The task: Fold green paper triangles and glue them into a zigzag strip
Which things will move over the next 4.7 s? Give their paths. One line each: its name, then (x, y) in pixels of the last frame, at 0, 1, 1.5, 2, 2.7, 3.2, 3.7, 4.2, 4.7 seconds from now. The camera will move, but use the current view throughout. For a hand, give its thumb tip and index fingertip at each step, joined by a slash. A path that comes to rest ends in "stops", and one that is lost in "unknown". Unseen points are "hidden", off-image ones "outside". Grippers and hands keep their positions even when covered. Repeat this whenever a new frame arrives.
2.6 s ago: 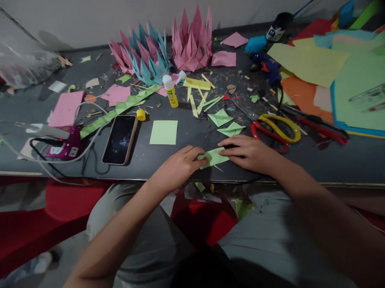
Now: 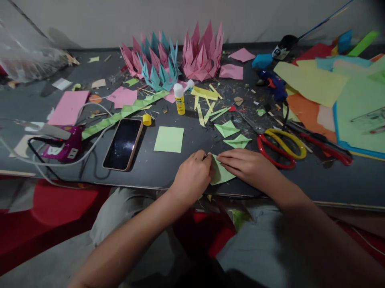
left hand: (209, 164)/(210, 158) (207, 164)/(209, 160) (206, 161)/(199, 163) (204, 163)/(205, 163) (206, 169)/(210, 167) (203, 168)/(210, 168) (205, 172)/(211, 169) (204, 164)/(212, 167) (205, 165)/(211, 166)

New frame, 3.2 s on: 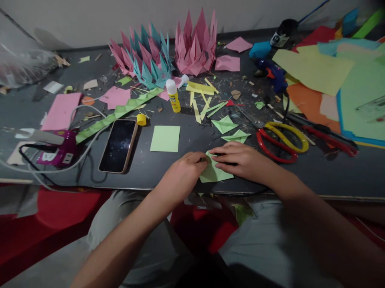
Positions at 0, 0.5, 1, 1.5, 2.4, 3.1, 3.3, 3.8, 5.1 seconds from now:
left hand: (201, 167)/(208, 167) (203, 171)/(210, 168) (201, 163)/(210, 165) (203, 164)/(210, 165) (209, 170)/(210, 166) (210, 171)/(213, 166) stops

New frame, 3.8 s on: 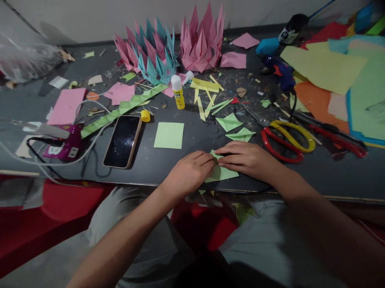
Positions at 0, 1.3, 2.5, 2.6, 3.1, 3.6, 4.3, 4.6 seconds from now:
right hand: (223, 163)/(219, 165) (223, 158)/(218, 155) (220, 157)/(213, 151) stops

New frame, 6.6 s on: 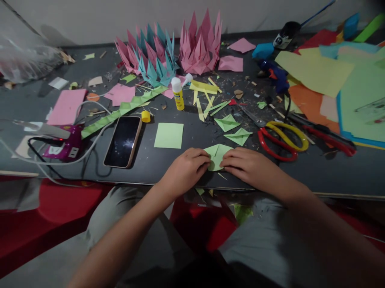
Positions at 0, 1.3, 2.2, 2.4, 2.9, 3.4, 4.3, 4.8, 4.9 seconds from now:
left hand: (208, 164)/(211, 164) (208, 172)/(210, 171) (205, 179)/(211, 171) (209, 172)/(210, 169) (214, 167)/(213, 160) (217, 165)/(213, 155) (217, 166)/(212, 154) (218, 165)/(212, 147) (218, 165)/(211, 145)
right hand: (224, 167)/(220, 170) (219, 159)/(223, 164) (227, 160)/(230, 160) (228, 160)/(227, 152) (226, 153)/(223, 146) (223, 154)/(216, 151) (222, 159)/(214, 155) stops

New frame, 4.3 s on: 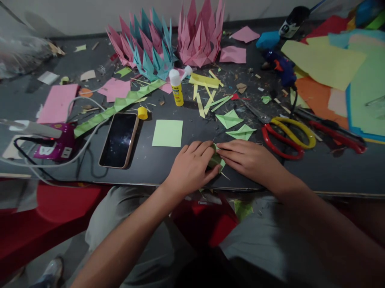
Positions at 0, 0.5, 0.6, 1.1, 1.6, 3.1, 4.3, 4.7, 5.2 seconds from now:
light green folded paper: (217, 158) (215, 157) (215, 157) (215, 157) (217, 157) (215, 156) (216, 163) (218, 162) (224, 170)
left hand: (219, 165)/(214, 153) (220, 165)/(213, 145) (220, 164)/(213, 143) (219, 164)/(214, 144) (219, 163)/(214, 144) (215, 159)/(209, 151) (216, 168)/(210, 163) (214, 164)/(211, 160) (215, 158)/(213, 156)
right hand: (225, 158)/(216, 154) (224, 157)/(216, 155) (224, 158)/(216, 155) (224, 157)/(215, 155) (230, 155)/(220, 156) (219, 157)/(217, 150) (221, 152)/(217, 154) (224, 147)/(222, 151) (218, 153)/(221, 153)

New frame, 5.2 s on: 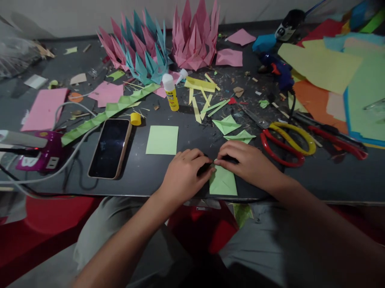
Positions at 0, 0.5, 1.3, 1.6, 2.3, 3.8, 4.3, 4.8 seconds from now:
light green folded paper: (223, 180) (221, 182) (219, 182) (219, 181) (220, 181) (222, 181) (220, 176) (215, 172)
left hand: (213, 167)/(210, 164) (210, 168)/(211, 169) (211, 167)/(214, 167) (211, 168)/(212, 167) (209, 172)/(212, 167) (211, 175)/(207, 171) (211, 175)/(204, 172) (212, 185)/(210, 174)
right hand: (216, 162)/(219, 161) (223, 170)/(218, 169) (226, 168)/(219, 171) (229, 168)/(220, 171) (228, 167)/(220, 171) (232, 167)/(227, 171) (219, 184)/(215, 168) (226, 179)/(215, 163)

